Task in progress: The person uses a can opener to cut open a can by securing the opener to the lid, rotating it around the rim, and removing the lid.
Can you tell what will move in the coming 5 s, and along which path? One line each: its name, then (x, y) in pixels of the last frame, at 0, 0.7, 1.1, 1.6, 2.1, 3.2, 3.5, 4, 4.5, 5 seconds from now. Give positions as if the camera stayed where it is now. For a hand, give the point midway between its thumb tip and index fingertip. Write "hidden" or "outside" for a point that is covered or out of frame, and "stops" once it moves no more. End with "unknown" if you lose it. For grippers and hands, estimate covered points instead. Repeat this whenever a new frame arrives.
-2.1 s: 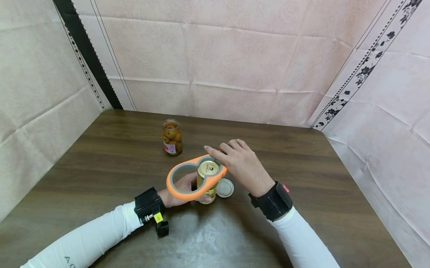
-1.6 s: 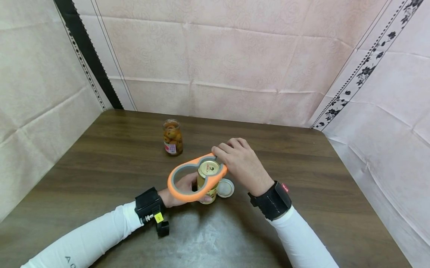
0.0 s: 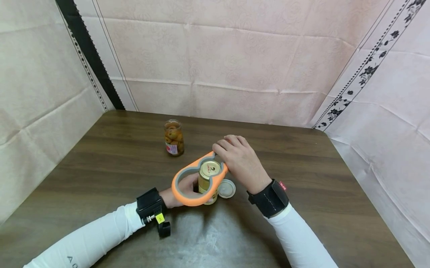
right hand: (218, 151) (218, 150) (217, 149) (216, 148) (216, 148) (213, 149) (212, 148) stops

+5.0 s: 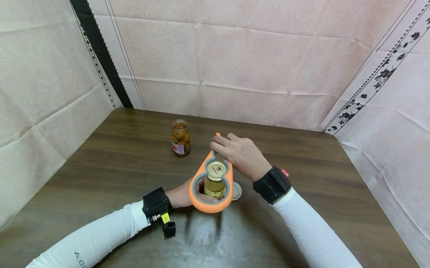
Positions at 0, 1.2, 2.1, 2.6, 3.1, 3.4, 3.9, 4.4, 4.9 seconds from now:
left hand: (224, 179) (227, 185) (229, 177) (227, 170) (226, 167) (224, 173) (223, 178) (227, 177) (223, 180)
right hand: (217, 147) (212, 149) (212, 150) (213, 152) (215, 154) (216, 154) (217, 156) (219, 157) (222, 160)

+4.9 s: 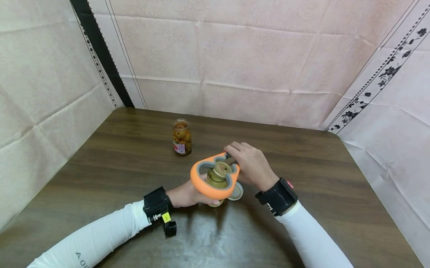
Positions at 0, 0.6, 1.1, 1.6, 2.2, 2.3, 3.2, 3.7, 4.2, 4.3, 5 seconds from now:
orange and gray jar opener: (218, 174) (224, 169) (223, 164) (223, 167) (227, 161) (228, 157) (229, 149) (231, 148) (234, 145) stops
gold jar lid with white underside: (223, 169) (228, 167) (228, 165) (227, 168) hidden hidden (233, 159) (235, 156) (238, 151) (240, 151) (240, 148)
left hand: (224, 181) (221, 192) (221, 192) (220, 193) (220, 193) (220, 193) (220, 192) (220, 191) stops
right hand: (223, 160) (231, 162) (236, 165) (237, 168) (239, 168) (239, 167) (239, 163) (242, 161) (244, 159) (244, 159) (243, 156)

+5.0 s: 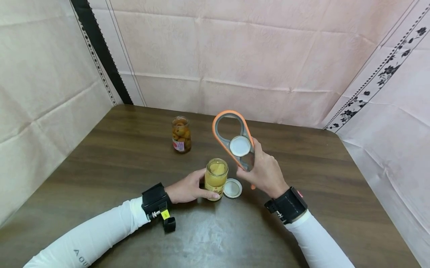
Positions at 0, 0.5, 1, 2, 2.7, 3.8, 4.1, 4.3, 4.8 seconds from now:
orange and gray jar opener: (236, 141) (234, 143) (235, 143) (235, 146) (239, 144) (236, 154) (235, 155) (234, 156) (231, 160)
glass jar with yellow contents: (216, 179) (216, 179) (216, 179) (215, 178) (215, 176) (216, 173) (216, 171) (216, 170) (217, 165)
gold jar lid with white underside: (240, 146) (238, 148) (239, 147) (241, 150) (246, 146) (245, 153) (244, 154) (243, 156) (240, 159)
left hand: (219, 186) (219, 185) (219, 186) (219, 185) (219, 182) (220, 178) (220, 176) (221, 175) (222, 171)
right hand: (243, 154) (242, 155) (243, 157) (247, 159) (252, 155) (253, 154) (252, 155) (251, 156) (248, 157)

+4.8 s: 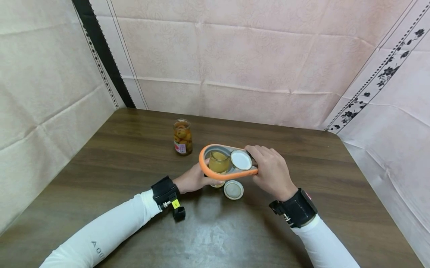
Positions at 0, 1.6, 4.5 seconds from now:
orange and gray jar opener: (232, 162) (225, 171) (220, 177)
glass jar with yellow contents: (218, 167) (221, 156) (223, 147)
gold jar lid with white underside: (241, 160) (233, 167) (228, 172)
left hand: (223, 172) (227, 165) (227, 151)
right hand: (248, 158) (242, 165) (236, 170)

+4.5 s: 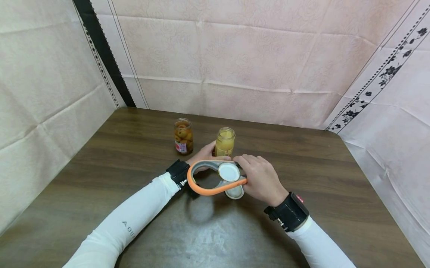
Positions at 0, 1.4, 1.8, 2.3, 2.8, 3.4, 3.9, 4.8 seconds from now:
orange and gray jar opener: (221, 176) (220, 178) (220, 178) (225, 174) (222, 176) (216, 182) (211, 185) (205, 187)
gold jar lid with white underside: (229, 172) (228, 174) (228, 173) (233, 170) (230, 173) (222, 178) (216, 182) (210, 185)
left hand: (228, 151) (228, 148) (221, 149) (214, 155) (199, 160) (189, 161) stops
right hand: (237, 170) (236, 172) (237, 172) (240, 170) (239, 172) (237, 182) (229, 191) (222, 197)

